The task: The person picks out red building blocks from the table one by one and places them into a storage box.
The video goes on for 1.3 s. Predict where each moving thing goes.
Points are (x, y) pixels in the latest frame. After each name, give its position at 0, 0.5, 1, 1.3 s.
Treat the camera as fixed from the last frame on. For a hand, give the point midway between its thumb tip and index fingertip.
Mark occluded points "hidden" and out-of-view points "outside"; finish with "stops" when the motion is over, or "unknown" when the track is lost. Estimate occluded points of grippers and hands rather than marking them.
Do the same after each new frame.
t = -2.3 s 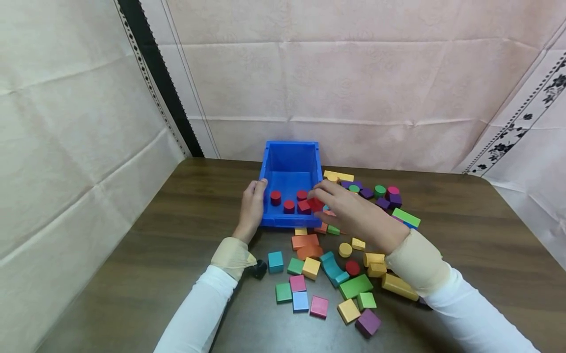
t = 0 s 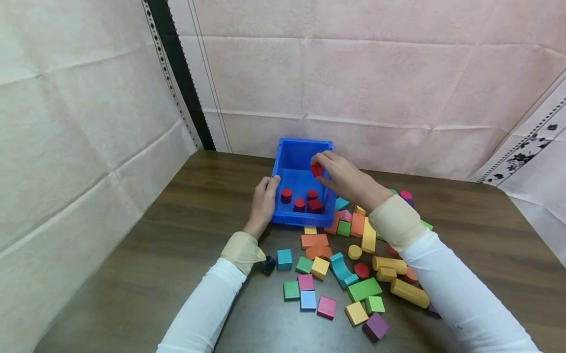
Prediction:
right hand: (312, 175) (309, 172) (304, 167) (301, 172)

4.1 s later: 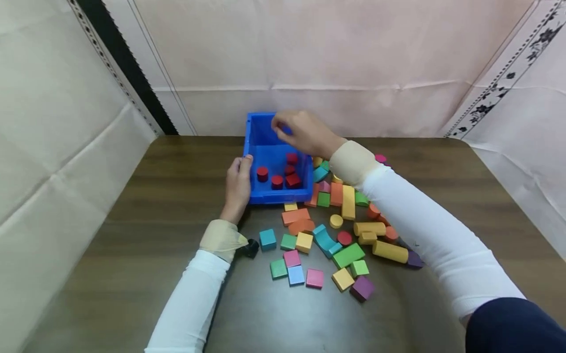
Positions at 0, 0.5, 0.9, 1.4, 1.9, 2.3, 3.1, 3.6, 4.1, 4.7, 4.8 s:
red cylinder block: (345, 238) (345, 238) (345, 238) (345, 238) hidden hidden hidden hidden (339, 227) (335, 210) (332, 208)
right hand: (272, 134) (309, 153) (325, 180) (341, 231) (341, 242) (339, 242) (342, 245) (339, 243) (336, 233) (333, 217) (331, 215)

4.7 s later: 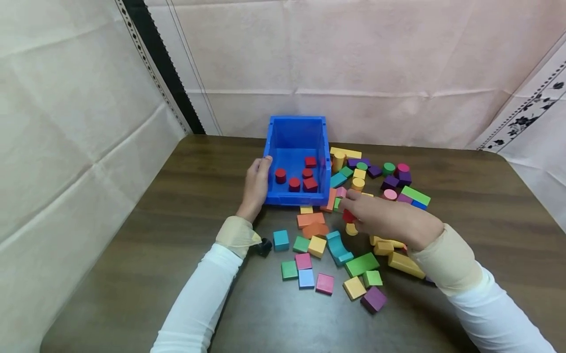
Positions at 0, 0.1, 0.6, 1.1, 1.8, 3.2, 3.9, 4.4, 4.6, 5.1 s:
red cylinder block: (349, 216) (346, 214) (340, 200) (330, 196) (322, 188) (306, 173) (299, 161) (296, 160) (294, 158) (290, 160)
right hand: (346, 223) (344, 221) (333, 207) (325, 201) (317, 192) (300, 175) (293, 163) (291, 162) (291, 160) (285, 161)

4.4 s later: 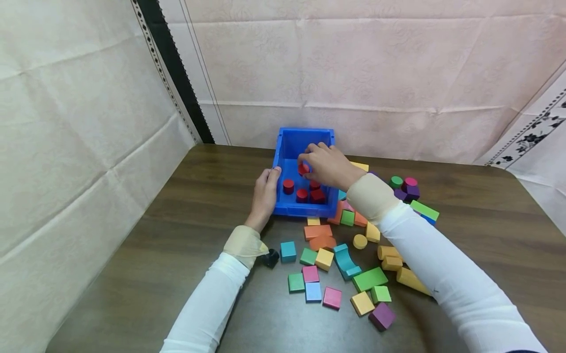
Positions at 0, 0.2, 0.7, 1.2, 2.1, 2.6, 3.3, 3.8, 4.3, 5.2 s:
red cylinder block: (304, 170) (303, 168) (298, 170) (297, 173) (298, 179) (298, 180) (298, 185) stops
right hand: (299, 172) (299, 170) (293, 171) (290, 174) (295, 180) (294, 179) (292, 144) (303, 141) (331, 174) (338, 188)

